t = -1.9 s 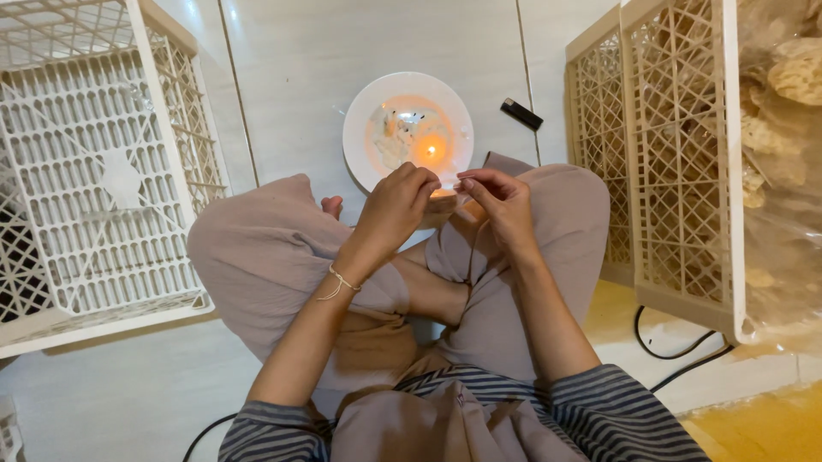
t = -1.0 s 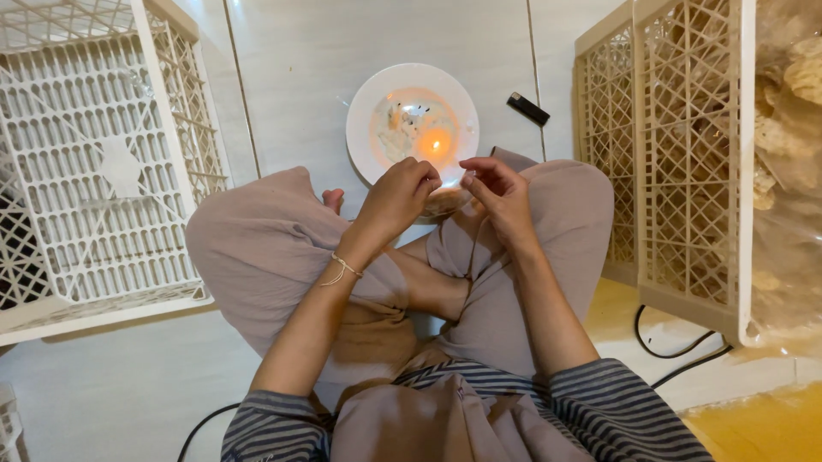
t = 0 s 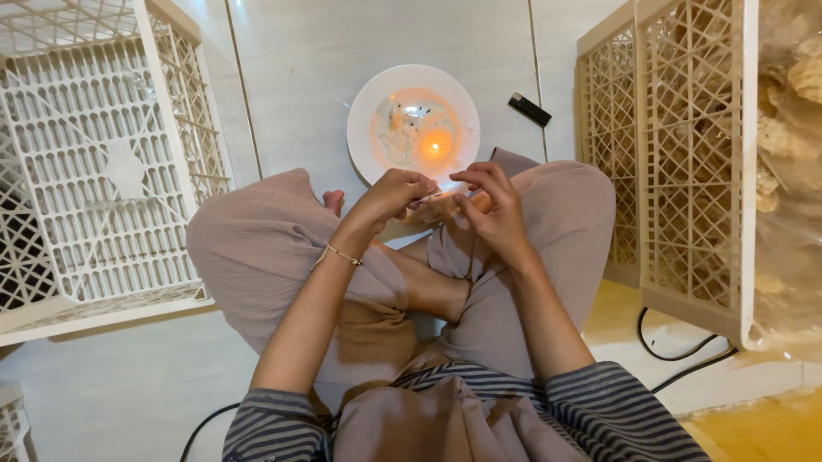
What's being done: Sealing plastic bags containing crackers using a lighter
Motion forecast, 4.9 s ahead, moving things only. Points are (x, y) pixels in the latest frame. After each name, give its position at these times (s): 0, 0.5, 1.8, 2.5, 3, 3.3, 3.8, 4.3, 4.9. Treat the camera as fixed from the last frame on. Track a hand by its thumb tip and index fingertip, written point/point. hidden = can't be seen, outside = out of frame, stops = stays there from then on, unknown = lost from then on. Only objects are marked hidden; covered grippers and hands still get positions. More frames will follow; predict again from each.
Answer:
left hand: (430, 185)/(435, 191) (431, 187)/(434, 191) (434, 185)/(433, 181) (431, 179)/(435, 176) (433, 176)/(434, 172) (417, 170)/(406, 156) (405, 175)/(399, 172) (412, 170)/(410, 164) (435, 173)/(430, 176)
right hand: (452, 194)/(453, 174) (453, 189)/(448, 185) (460, 176)/(457, 160) (457, 179)/(452, 178) (458, 176)/(454, 175) (460, 170)/(458, 169) (468, 166)/(465, 165) (471, 166)/(466, 158) (470, 165)/(473, 154)

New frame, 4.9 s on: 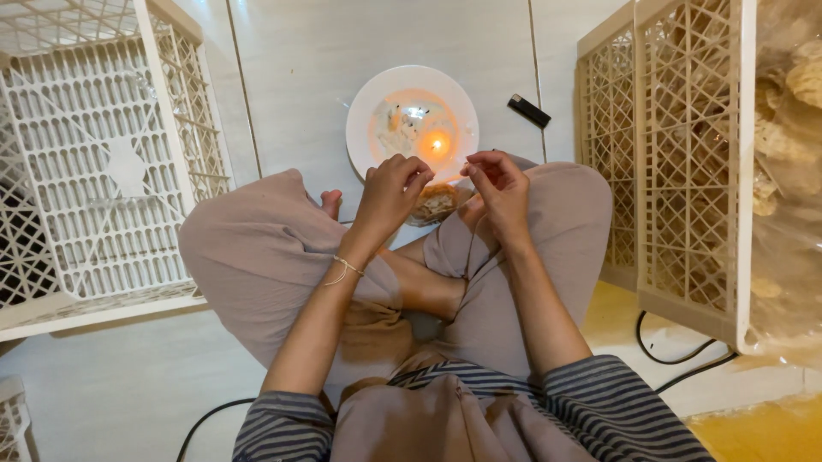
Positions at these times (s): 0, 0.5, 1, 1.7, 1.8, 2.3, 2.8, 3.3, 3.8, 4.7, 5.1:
clear plastic bag with cracker: (435, 200) (437, 199) (438, 201) (440, 202) (440, 202) (442, 203) (443, 202) (441, 203) (444, 204) (424, 214) (439, 206)
left hand: (433, 175)/(428, 177) (430, 175)/(423, 181) (436, 178)/(431, 175) (435, 178)/(431, 185) (435, 176)/(433, 184) (433, 179)/(435, 186) (439, 182)/(437, 189) (436, 181)/(431, 192) (438, 179)/(435, 192) (429, 186)/(431, 195) (434, 194)/(432, 189)
right hand: (468, 167)/(471, 156) (467, 168)/(474, 156) (466, 171)/(468, 161) (463, 174)/(465, 164) (463, 174)/(464, 164) (462, 177)/(462, 167) (460, 176)/(459, 166) (458, 177)/(456, 170) (462, 174)/(459, 166) (439, 194)/(437, 187) (445, 186)/(443, 183)

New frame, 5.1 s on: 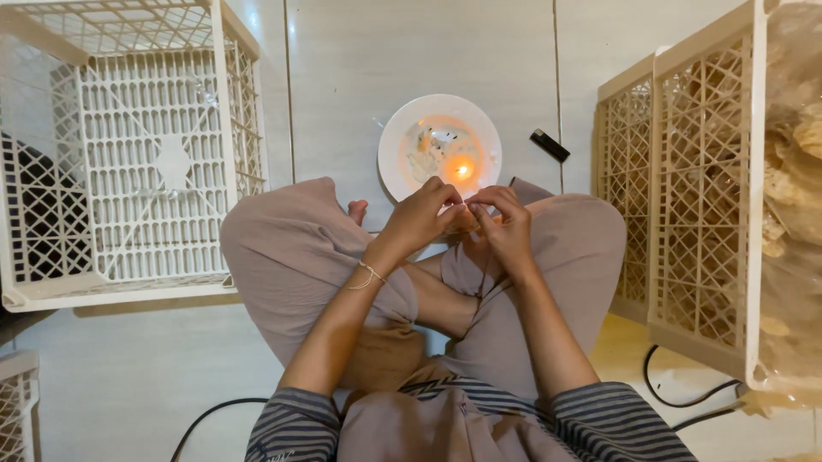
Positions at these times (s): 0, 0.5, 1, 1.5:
left hand: (459, 211)/(456, 207) (450, 196)/(450, 201) (450, 194)/(451, 202) (457, 192)/(458, 198)

